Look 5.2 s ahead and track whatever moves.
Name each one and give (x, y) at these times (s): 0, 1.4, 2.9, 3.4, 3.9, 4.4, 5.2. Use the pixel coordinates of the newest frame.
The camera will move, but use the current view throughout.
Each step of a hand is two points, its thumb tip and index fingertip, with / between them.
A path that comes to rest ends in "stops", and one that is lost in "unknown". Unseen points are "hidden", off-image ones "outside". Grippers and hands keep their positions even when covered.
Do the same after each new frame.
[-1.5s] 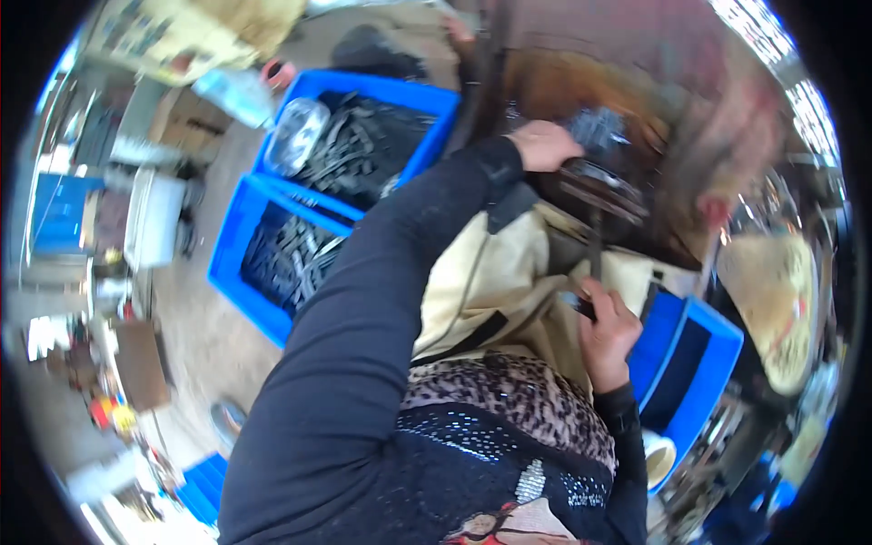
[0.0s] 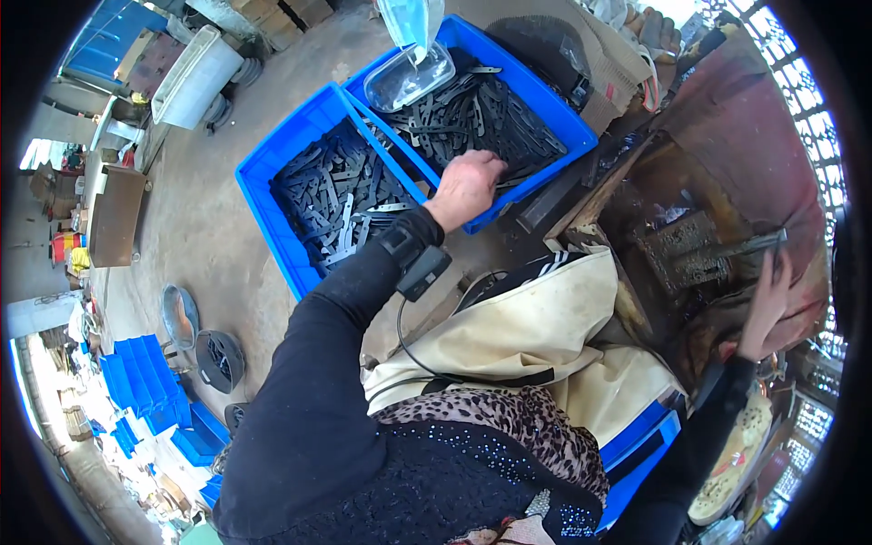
left hand: (496, 184)/(503, 172) (505, 129)/(497, 103) (482, 135)/(496, 119) (502, 115)/(494, 106) (485, 105)/(468, 81) (480, 90)/(473, 89) (474, 130)/(473, 134)

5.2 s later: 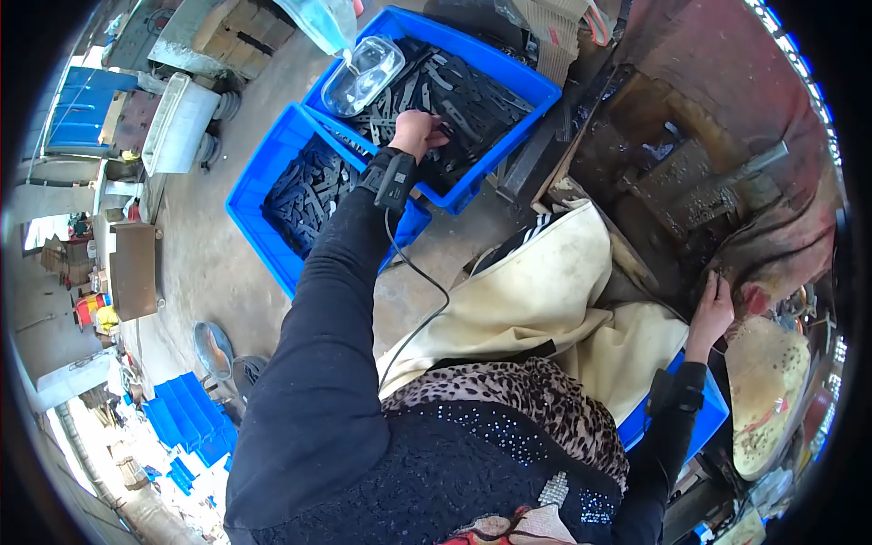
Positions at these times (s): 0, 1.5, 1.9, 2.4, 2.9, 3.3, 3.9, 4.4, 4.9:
flat dark metal strips: hidden hidden hidden hidden hidden (423, 85) (502, 119) (606, 161) (648, 171)
left hand: (436, 113)/(436, 117) (409, 133)/(406, 133) (406, 115)/(402, 115) (429, 103)/(423, 105) (426, 92)/(420, 95) (430, 79)/(432, 85) (500, 112)/(519, 108) (593, 194)/(605, 182) (625, 196)/(648, 152)

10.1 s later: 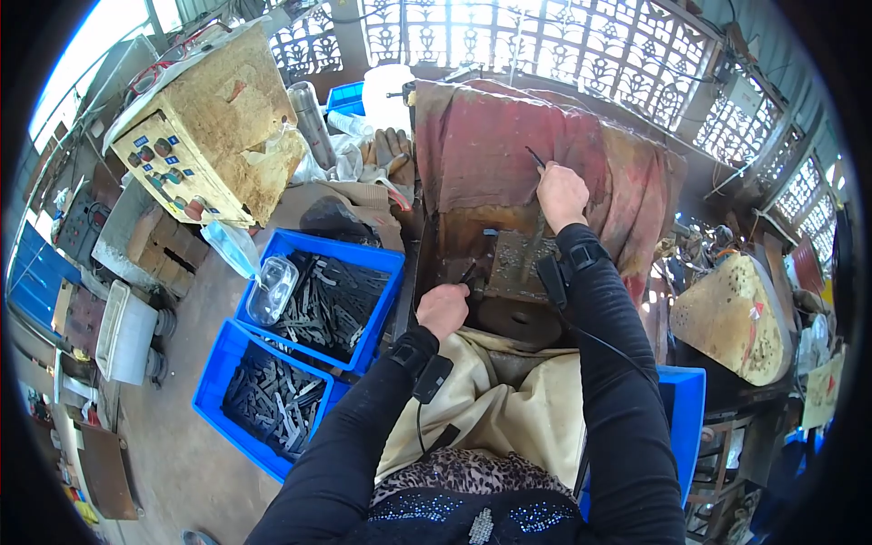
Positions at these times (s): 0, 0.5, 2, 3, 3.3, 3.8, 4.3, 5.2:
hinged metal clamp plate with lever handle: (526, 260) (526, 260) (538, 277) (557, 327) (552, 339) stops
small stack of dark metal strips: (537, 158) (537, 159) (548, 209) (518, 396) (543, 357) (561, 298) (555, 300) (561, 290)
flat dark metal strips: (469, 274) (470, 275) (464, 255) (487, 273) (498, 277) (533, 300) (529, 303) (521, 308)
left hand: (459, 299)/(465, 296) (461, 301)/(465, 299) (453, 287)/(465, 276) (473, 291)/(471, 293) (474, 290)/(471, 293) (524, 312)/(513, 315) (507, 326)/(516, 316) (505, 328)/(513, 313)
right hand: (542, 171)/(550, 176) (544, 171)/(551, 177) (546, 219)/(557, 223) (520, 400)/(520, 391) (531, 381)/(530, 376) (549, 292)/(546, 288) (547, 309)/(539, 301) (548, 301)/(548, 303)

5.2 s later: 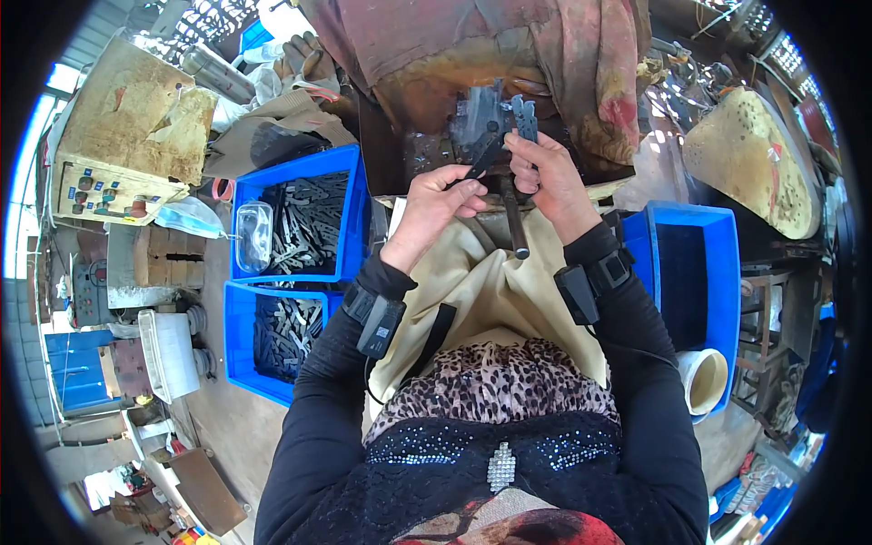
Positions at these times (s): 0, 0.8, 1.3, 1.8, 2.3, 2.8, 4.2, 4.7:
hinged metal clamp plate with lever handle: (503, 180) (502, 165) (502, 163) (497, 149) (486, 112) stops
small stack of dark metal strips: (525, 123) (517, 258) (507, 267) (513, 234) (480, 18) outside (559, 131) (555, 129)
flat dark metal strips: (485, 155) (477, 131) (479, 132) (404, 112) (420, 116) (424, 133) (410, 134) (421, 134)
left hand: (472, 183)/(479, 164) (454, 147)/(468, 138) (454, 151)/(472, 144) (413, 148)/(418, 128) (413, 166)/(423, 138) (411, 160)/(420, 149) (412, 149)/(407, 135) (412, 148)/(409, 139)
right hand: (512, 138)/(514, 141) (510, 269)/(509, 244) (516, 266)/(507, 242) (517, 235)/(508, 207) (473, 32)/(483, 23) (467, 9)/(476, 5) (558, 151)/(555, 151) (554, 145)/(556, 149)

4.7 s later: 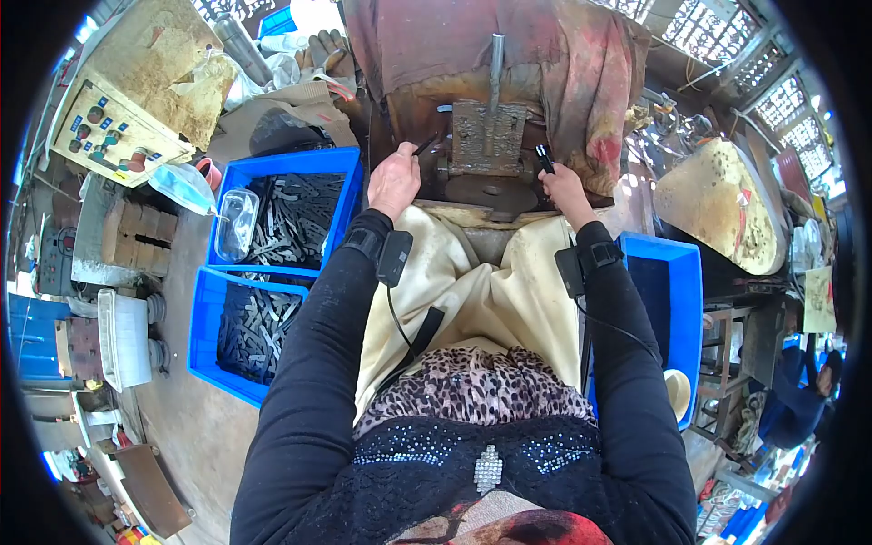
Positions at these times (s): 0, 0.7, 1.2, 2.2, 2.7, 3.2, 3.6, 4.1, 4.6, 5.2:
small stack of dark metal strips: (545, 159) (544, 160) (543, 161) (543, 163) (532, 87) (532, 48) (519, 28) (503, 20) (500, 19) (492, 21)
flat dark metal strips: (425, 146) (427, 146) (427, 147) (424, 143) (423, 141) (429, 142) (430, 138) (414, 132) (413, 130) (418, 137)
right hand: (542, 174)/(543, 178) (540, 174)/(544, 179) (539, 174)/(544, 179) (541, 175)/(547, 181) (524, 99)/(528, 102) (522, 56)/(516, 49) (504, 35)/(506, 40) (492, 29)/(503, 30) stops

